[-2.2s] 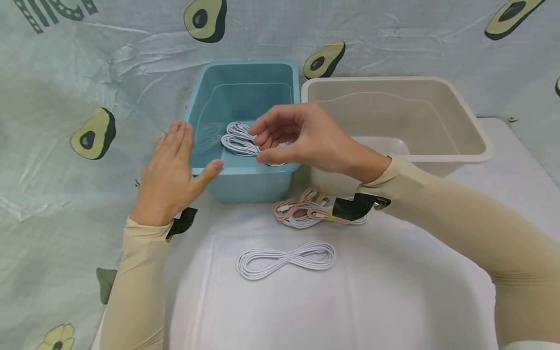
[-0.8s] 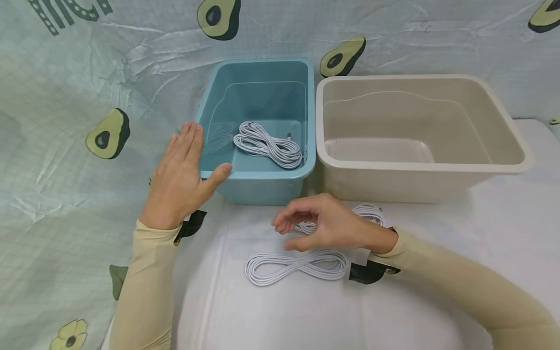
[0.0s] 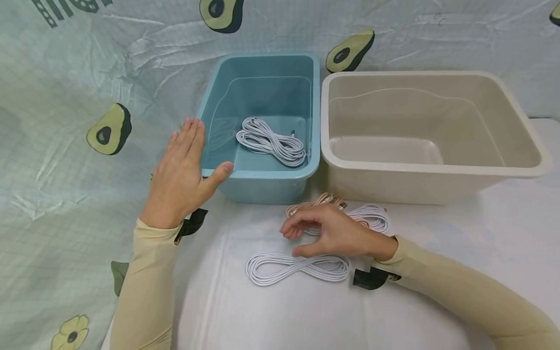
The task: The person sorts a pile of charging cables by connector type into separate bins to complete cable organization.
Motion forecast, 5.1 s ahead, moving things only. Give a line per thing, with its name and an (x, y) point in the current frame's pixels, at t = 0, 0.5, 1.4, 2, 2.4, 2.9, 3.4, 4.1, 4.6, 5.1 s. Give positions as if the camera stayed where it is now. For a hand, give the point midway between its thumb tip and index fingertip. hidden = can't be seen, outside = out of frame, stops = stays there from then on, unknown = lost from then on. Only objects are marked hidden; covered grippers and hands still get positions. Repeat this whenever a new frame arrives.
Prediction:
right hand: (284, 245) (285, 255) (288, 265) (288, 265) (288, 265) (288, 268) (289, 265) (288, 264) (284, 262) (289, 255)

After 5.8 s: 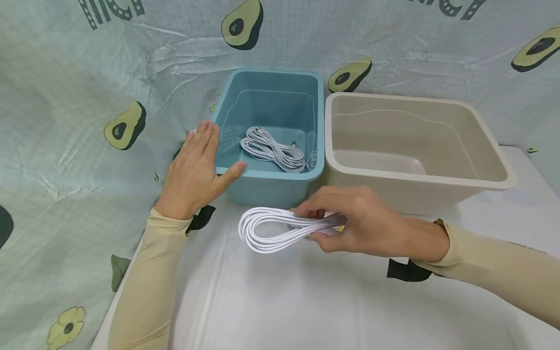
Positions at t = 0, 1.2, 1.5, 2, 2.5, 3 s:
coiled white cable: (299, 226) (282, 148) (275, 121) (272, 93) (267, 85) hidden
right hand: (302, 227) (279, 147) (274, 121) (271, 91) (264, 82) unknown

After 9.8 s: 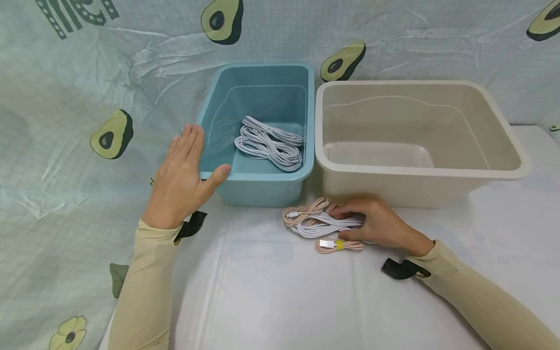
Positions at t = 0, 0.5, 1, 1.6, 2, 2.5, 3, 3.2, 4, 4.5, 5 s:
thick coiled white cable: (335, 224) (337, 225) (339, 230) (333, 238) (335, 230) (328, 223) (323, 206) (324, 192) (301, 130) (276, 95) hidden
right hand: (330, 228) (332, 227) (338, 233) (330, 238) (331, 231) (333, 225) (337, 207) (340, 192) (323, 131) (296, 96) unknown

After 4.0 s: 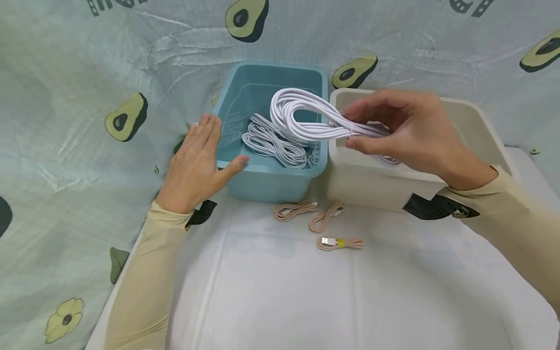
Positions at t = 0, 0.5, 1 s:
thick coiled white cable: (341, 126) (319, 94) hidden
right hand: (345, 132) (321, 97) unknown

